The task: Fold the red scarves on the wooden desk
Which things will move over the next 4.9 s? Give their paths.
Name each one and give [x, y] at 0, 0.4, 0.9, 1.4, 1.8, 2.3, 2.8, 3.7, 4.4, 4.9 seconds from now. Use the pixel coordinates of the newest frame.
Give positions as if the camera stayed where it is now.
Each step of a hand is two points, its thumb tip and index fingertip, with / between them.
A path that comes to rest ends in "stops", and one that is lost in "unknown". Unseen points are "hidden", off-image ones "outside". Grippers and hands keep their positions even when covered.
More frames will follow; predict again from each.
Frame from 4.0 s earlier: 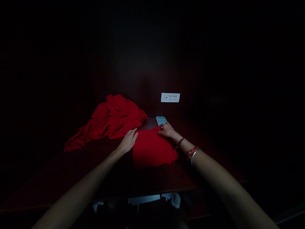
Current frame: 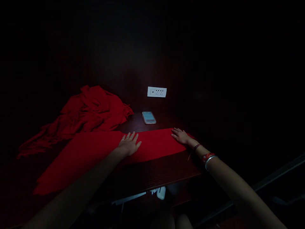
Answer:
right hand: [172, 134]/[172, 129] [184, 140]/[183, 138] [186, 133]/[186, 130] [181, 142]/[179, 134] [176, 141]/[175, 135] [171, 133]/[172, 128] [168, 134]/[167, 129] [171, 127]/[169, 124] [173, 127]/[170, 125] [174, 130]/[175, 127]

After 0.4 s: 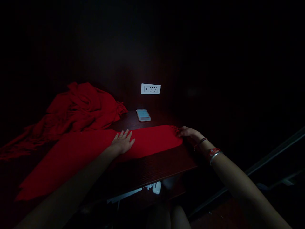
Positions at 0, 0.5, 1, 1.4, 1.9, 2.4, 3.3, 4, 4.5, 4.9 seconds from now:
right hand: [178, 136]/[177, 135] [180, 130]/[180, 126] [175, 139]/[173, 130] [170, 137]/[170, 131] [165, 130]/[167, 125] [163, 131]/[162, 126] [166, 123]/[164, 121] [167, 124]/[165, 122] [169, 127]/[170, 124] [170, 131]/[168, 129]

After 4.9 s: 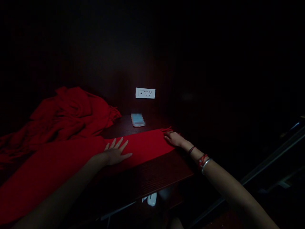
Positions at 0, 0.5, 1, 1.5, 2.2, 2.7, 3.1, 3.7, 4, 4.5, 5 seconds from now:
right hand: [165, 136]/[164, 134] [164, 130]/[161, 129] [163, 130]/[161, 128] [165, 128]/[163, 127] [165, 128]/[163, 128] [162, 131]/[159, 127] [164, 134]/[163, 129] [167, 134]/[168, 134] [167, 134]/[166, 132] [171, 129]/[169, 128] [167, 139]/[167, 133]

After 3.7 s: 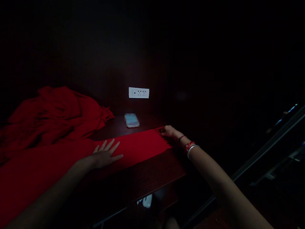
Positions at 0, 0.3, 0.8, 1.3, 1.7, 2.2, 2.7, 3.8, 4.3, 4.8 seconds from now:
right hand: [162, 134]/[162, 134] [162, 133]/[161, 132] [165, 129]/[163, 128] [161, 139]/[161, 133] [162, 141]/[161, 135] [173, 138]/[171, 137] [172, 137]/[171, 134] [177, 132]/[175, 131] [168, 139]/[167, 136] [170, 139]/[173, 134]

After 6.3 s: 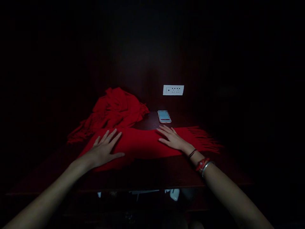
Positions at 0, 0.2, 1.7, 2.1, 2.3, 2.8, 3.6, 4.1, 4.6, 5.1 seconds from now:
red fringed scarf: [138, 144] [139, 143] [132, 144] [128, 143] [126, 143] [121, 142] [122, 141] [123, 142] [123, 142] [122, 139]
left hand: [124, 151]/[122, 133] [116, 159]/[110, 138] [91, 140]/[94, 124] unknown
right hand: [161, 140]/[159, 130] [158, 145]/[155, 136] unknown

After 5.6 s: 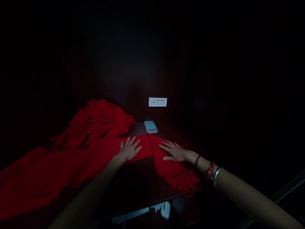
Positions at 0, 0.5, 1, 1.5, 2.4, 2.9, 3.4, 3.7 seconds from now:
left hand: [141, 148]/[139, 141] [139, 148]/[136, 141] [141, 147]/[137, 141] [144, 149]/[137, 154] [126, 166]/[132, 162] [136, 169]/[135, 162] unknown
right hand: [163, 159]/[159, 146] [160, 152]/[156, 143] [155, 141]/[152, 142] [157, 144]/[155, 136] [159, 149]/[162, 140] [160, 144]/[159, 138] [158, 143]/[159, 142] [158, 145]/[157, 144]

